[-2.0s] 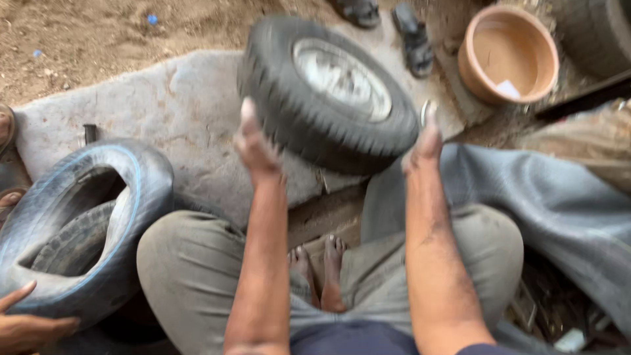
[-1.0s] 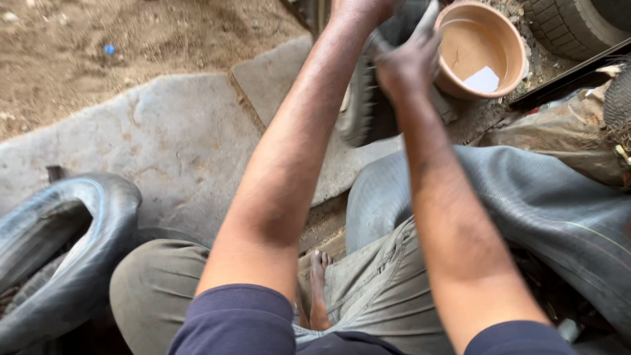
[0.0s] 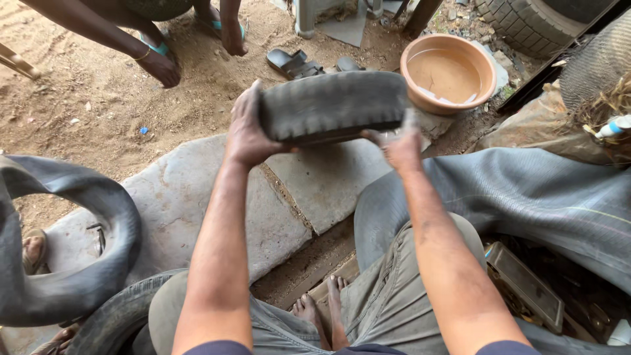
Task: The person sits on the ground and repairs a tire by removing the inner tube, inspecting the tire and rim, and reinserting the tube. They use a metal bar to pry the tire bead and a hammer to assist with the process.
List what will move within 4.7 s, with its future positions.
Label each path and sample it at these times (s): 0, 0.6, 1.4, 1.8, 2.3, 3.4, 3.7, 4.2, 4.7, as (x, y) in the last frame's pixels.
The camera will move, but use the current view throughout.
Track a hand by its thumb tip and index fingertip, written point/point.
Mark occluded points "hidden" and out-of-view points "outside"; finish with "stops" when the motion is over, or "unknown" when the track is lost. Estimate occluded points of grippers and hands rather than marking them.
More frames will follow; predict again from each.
wheel with black tire and white rim: (333, 108) (262, 174) (259, 221) (256, 261) (273, 284) (253, 201) (252, 202) (272, 233) (266, 199)
left hand: (298, 154)/(254, 79) (256, 203)/(211, 176) (304, 309)/(234, 260) (287, 333)/(248, 285) (244, 251)/(188, 237) (221, 240)/(256, 234) (203, 232)/(243, 216) (238, 221)/(234, 194) (223, 212)/(225, 196)
right hand: (363, 136)/(410, 105) (288, 212)/(303, 156) (303, 242)/(292, 204) (307, 317)/(283, 258) outside/(307, 289) (312, 222)/(296, 227) (307, 204)/(287, 211) (304, 222)/(285, 206) (315, 203)/(307, 190)

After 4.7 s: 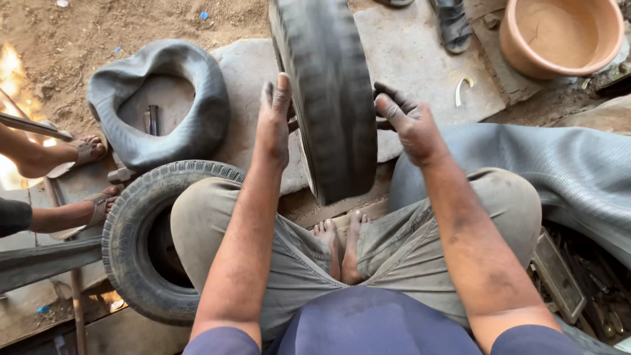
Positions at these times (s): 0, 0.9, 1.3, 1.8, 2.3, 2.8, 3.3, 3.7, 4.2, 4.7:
wheel with black tire and white rim: (325, 94) (313, 72) (333, 132) (338, 129) (337, 86) (314, 65) (290, 59) (292, 33) (343, 39) (360, 19)
left hand: (285, 91)/(277, 84) (302, 97)/(306, 105) (280, 80)/(307, 87) (309, 108)/(295, 98) (318, 99)/(287, 78) (294, 14)/(275, 28) outside/(251, 5) outside/(191, 17) outside outside
right hand: (378, 108)/(367, 96) (366, 93)/(350, 92) (398, 88)/(355, 86) (368, 156)/(353, 110) (374, 95)/(361, 95) (372, 98)/(356, 107) (373, 101)/(368, 101) (340, 108)/(362, 74) (356, 85)/(399, 64) (440, 59)/(456, 50)

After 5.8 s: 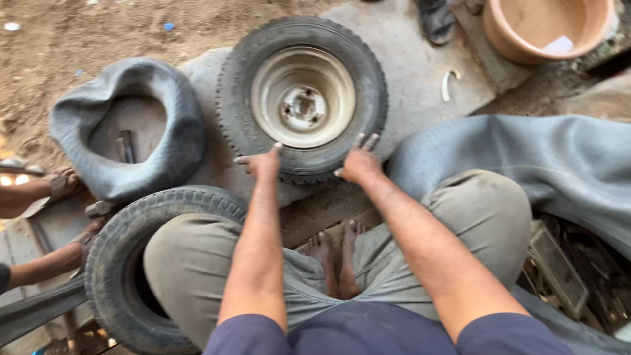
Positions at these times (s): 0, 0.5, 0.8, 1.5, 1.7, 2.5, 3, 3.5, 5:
wheel with black tire and white rim: (302, 99) (300, 100) (291, 118) (316, 144) stops
left hand: (280, 145)/(232, 164) (320, 120)/(277, 101) (338, 124)/(306, 100) (344, 134)/(317, 118) (269, 236)/(241, 226) (205, 219)/(187, 227) (159, 322)/(146, 337) outside (207, 281)/(195, 300)
right hand: (334, 167)/(361, 137) (356, 125)/(388, 71) (353, 126)/(387, 74) (377, 129)/(399, 106) (429, 225)/(430, 221) (552, 201)/(536, 203) (602, 256)/(583, 261) (548, 37)/(540, 50) (339, 190)/(339, 184)

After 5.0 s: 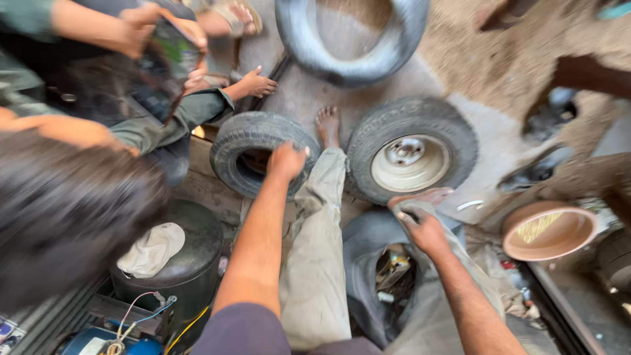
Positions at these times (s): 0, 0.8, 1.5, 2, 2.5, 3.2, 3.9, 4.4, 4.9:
hammer with metal handle: hidden (254, 39) (369, 32) (471, 109) (431, 135) (414, 140) (415, 136) (440, 154) (446, 189)
short steel chisel: (461, 42) (461, 42) (461, 42) (461, 42) (461, 42) outside outside outside outside
left hand: (309, 149)/(292, 141) (275, 24)/(261, 11) (388, 19)/outside (316, 27)/(312, 22) outside (337, 45)/(330, 20) (393, 2)/outside (576, 70)/(614, 29) (511, 155)/(527, 139)
right hand: (401, 217)/(405, 211) (380, 173)/(381, 177) (371, 79)/(379, 71) (424, 116)/(426, 118) (410, 146)/(409, 151) (396, 148)/(395, 155) (397, 139)/(395, 141) (428, 145)/(427, 147) (434, 179)/(432, 180)

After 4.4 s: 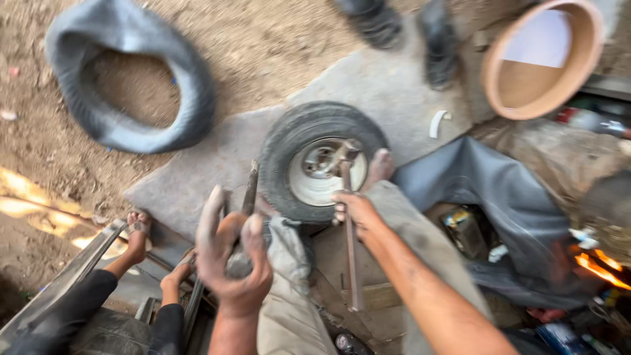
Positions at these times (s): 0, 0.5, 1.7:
hammer with metal handle: (347, 182) (386, 194) (335, 220)
short steel chisel: (247, 207) (310, 174) (306, 137)
left hand: (258, 219)/(218, 190) (351, 204)/(338, 181) (338, 143)/(339, 127)
right hand: (333, 196)/(335, 198) (370, 211)/(370, 211) (323, 229)/(322, 228)

